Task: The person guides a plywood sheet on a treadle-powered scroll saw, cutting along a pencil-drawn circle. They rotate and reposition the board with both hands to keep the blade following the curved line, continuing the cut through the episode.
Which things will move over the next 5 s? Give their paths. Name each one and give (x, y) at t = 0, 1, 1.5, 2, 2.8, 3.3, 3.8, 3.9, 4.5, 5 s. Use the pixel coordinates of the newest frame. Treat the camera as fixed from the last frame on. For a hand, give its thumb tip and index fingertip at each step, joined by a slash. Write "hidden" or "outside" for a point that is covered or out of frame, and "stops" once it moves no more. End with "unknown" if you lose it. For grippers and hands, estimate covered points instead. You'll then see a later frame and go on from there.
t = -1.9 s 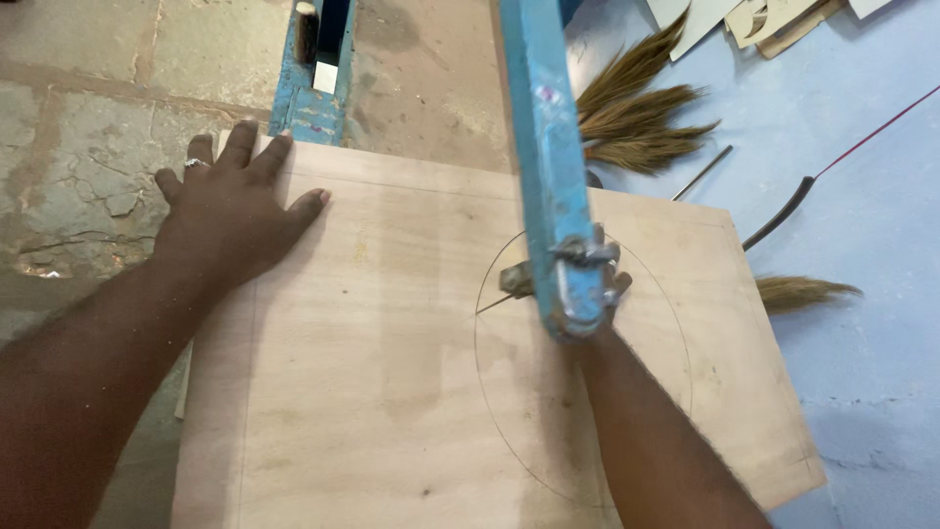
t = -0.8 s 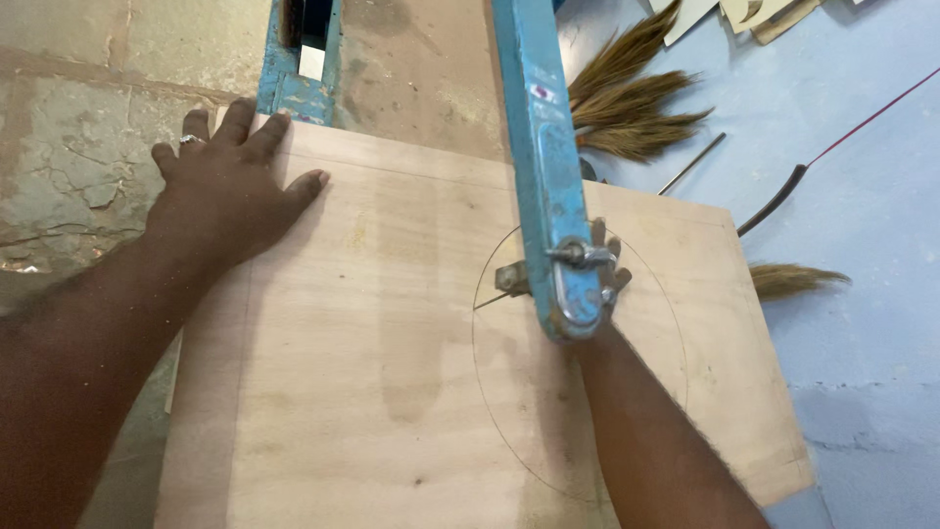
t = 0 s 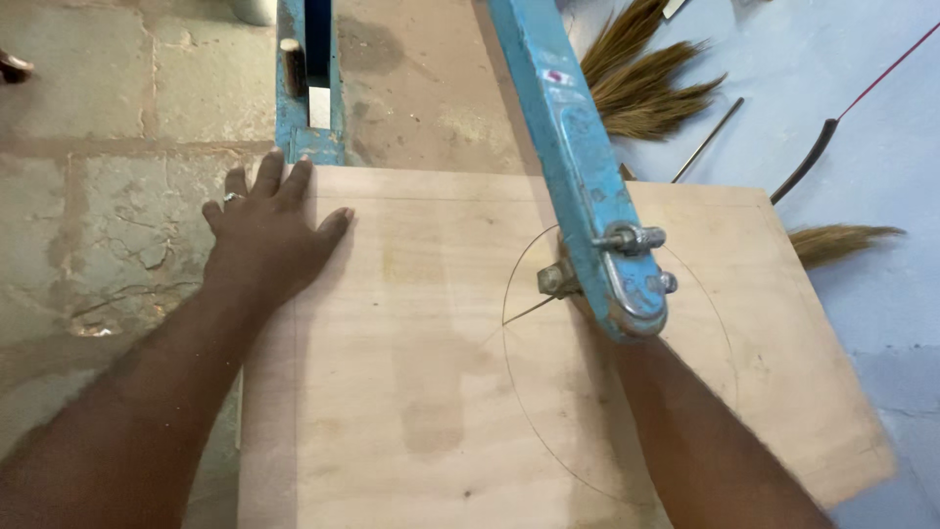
left hand: (352, 216)/(303, 154) (353, 219)/(310, 162) (356, 214)/(313, 157) (357, 210)/(314, 150) (359, 204)/(316, 145) (361, 200)/(319, 139) (365, 195)/(323, 136) (365, 193)/(324, 135) (368, 184)/(326, 123) (376, 175)/(334, 114)
right hand: (574, 255)/(594, 209) (539, 302)/(597, 224) (537, 287)/(591, 214) (554, 285)/(591, 221) (547, 289)/(602, 217) (534, 306)/(594, 209) (563, 262)/(612, 212) (563, 270)/(610, 220) (555, 279)/(602, 216) (577, 273)/(619, 218)

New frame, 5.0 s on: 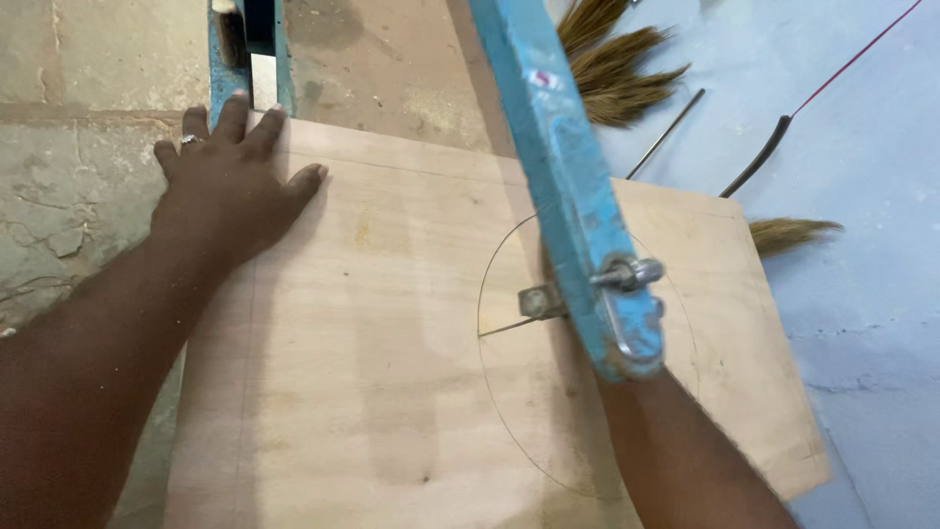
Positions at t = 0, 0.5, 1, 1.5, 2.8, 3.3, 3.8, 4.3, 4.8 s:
plywood sheet with a pencil circle: (502, 336) (504, 338) (502, 337) (492, 316) (482, 336) stops
left hand: (328, 170)/(278, 98) (336, 167)/(286, 96) (347, 159)/(298, 88) (323, 152)/(286, 84) (330, 521)/(270, 440) (323, 515)/(262, 433) (326, 509)/(265, 430) (322, 511)/(265, 427) (312, 495)/(254, 412)
right hand: (538, 267)/(580, 212) (548, 279)/(590, 221) (548, 270)/(592, 215) (535, 256)/(579, 208) (512, 230)/(551, 183) (513, 230)/(551, 185) (515, 227)/(552, 185) stops

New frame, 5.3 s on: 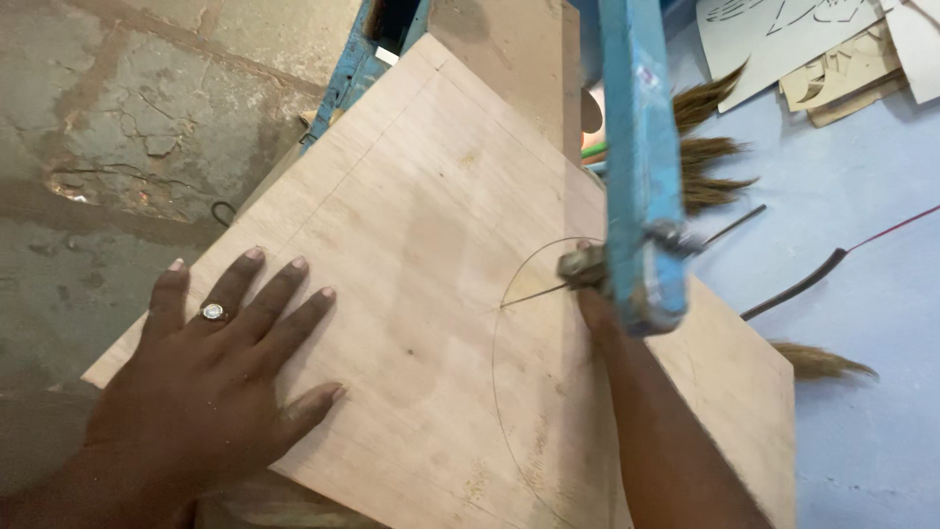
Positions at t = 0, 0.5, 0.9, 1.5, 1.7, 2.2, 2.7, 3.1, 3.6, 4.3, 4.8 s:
left hand: (325, 390)/(315, 289) (337, 382)/(328, 281) (343, 374)/(333, 274) (345, 362)/(338, 265) (344, 359)/(337, 258) (345, 351)/(340, 250) (344, 343)/(338, 241) (344, 337)/(340, 234) (349, 336)/(344, 235) (345, 333)/(341, 235) (344, 328)/(342, 231)
right hand: (584, 256)/(622, 240) (591, 252)/(625, 240) (595, 252)/(628, 241) (599, 256)/(629, 247) (602, 255)/(631, 247) (601, 252)/(629, 244) (605, 254)/(630, 249) (609, 253)/(630, 248) (638, 253)/(639, 245) (685, 311)/(654, 260) (609, 257)/(624, 246)

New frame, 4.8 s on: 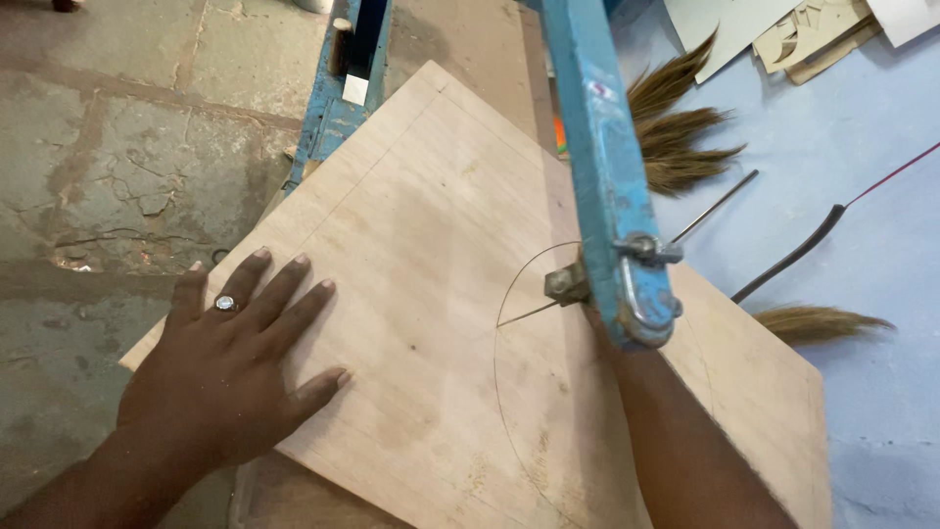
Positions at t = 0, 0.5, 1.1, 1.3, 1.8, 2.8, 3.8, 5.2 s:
left hand: (336, 375)/(320, 282) (338, 370)/(321, 274) (339, 369)/(325, 275) (339, 363)/(327, 271) (346, 359)/(333, 266) (336, 351)/(328, 255) (338, 332)/(332, 244) (346, 308)/(341, 221)
right hand: (597, 253)/(612, 237) (587, 253)/(619, 244) (586, 258)/(625, 248) (586, 257)/(625, 247) (584, 265)/(626, 253) (582, 264)/(629, 245) (581, 267)/(631, 241) (581, 275)/(635, 243)

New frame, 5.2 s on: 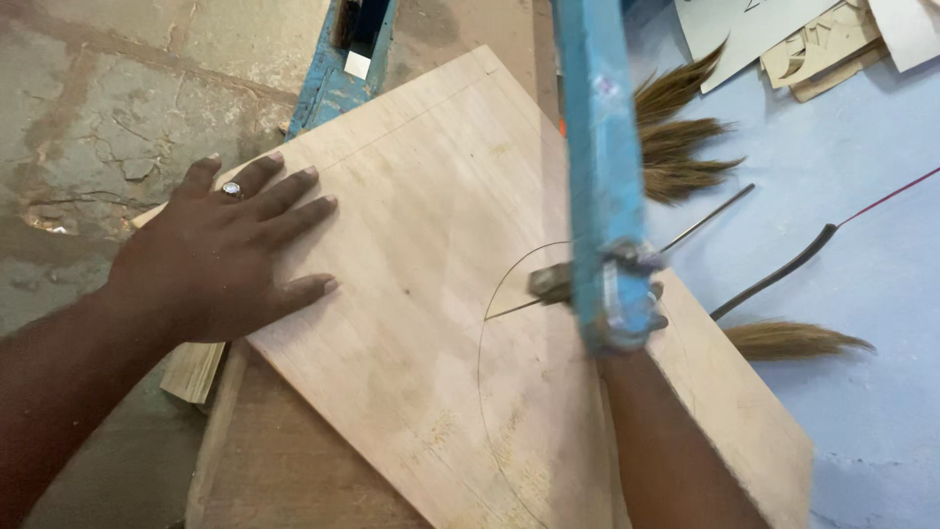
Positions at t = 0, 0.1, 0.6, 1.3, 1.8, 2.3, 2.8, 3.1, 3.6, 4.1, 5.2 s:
left hand: (328, 279)/(329, 188) (328, 280)/(328, 191) (330, 276)/(333, 189) (338, 270)/(340, 183) (339, 268)/(340, 183) (337, 265)/(340, 181) (334, 260)/(339, 178) (335, 261)/(338, 178) (334, 257)/(339, 176) (334, 255)/(339, 177) (334, 248)/(341, 173)
right hand: (572, 272)/(629, 243) (572, 270)/(629, 242) (568, 273)/(628, 244) (558, 282)/(625, 246) (562, 280)/(625, 245) (574, 271)/(624, 255) (563, 279)/(625, 250) (570, 269)/(618, 248) (579, 254)/(618, 248) (576, 259)/(618, 252) (575, 259)/(614, 259)

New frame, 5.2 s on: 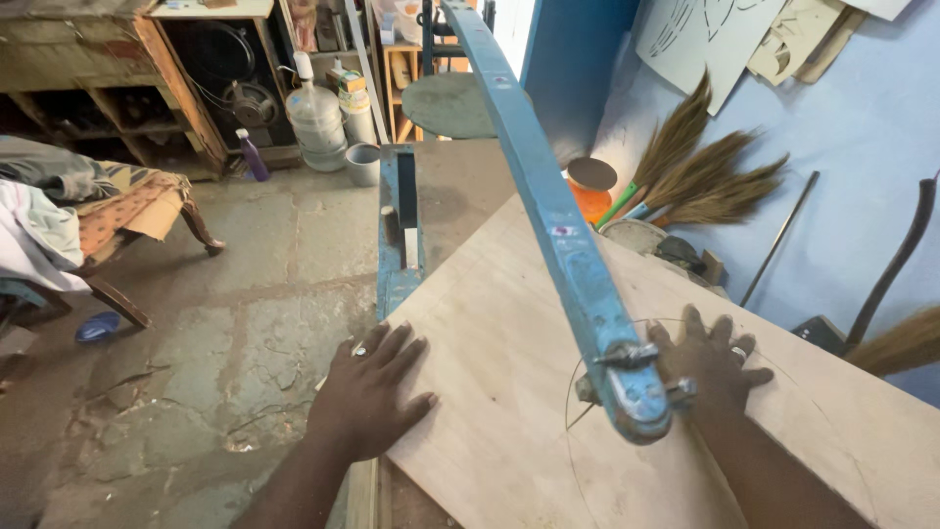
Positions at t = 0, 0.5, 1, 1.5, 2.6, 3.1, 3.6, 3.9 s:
plywood sheet with a pencil circle: (595, 411) (591, 409) (588, 392) (599, 402) (606, 423) stops
left hand: (429, 400)/(418, 337) (428, 397)/(417, 334) (428, 392)/(418, 332) (434, 364)/(412, 327) (440, 366)/(403, 323) stops
right hand: (651, 326)/(694, 309) (649, 328)/(690, 311) (643, 330)/(685, 313) (638, 332)/(669, 299) (667, 431)/(685, 415) (666, 431)/(688, 416) (668, 434)/(677, 394) (668, 431)/(677, 388)

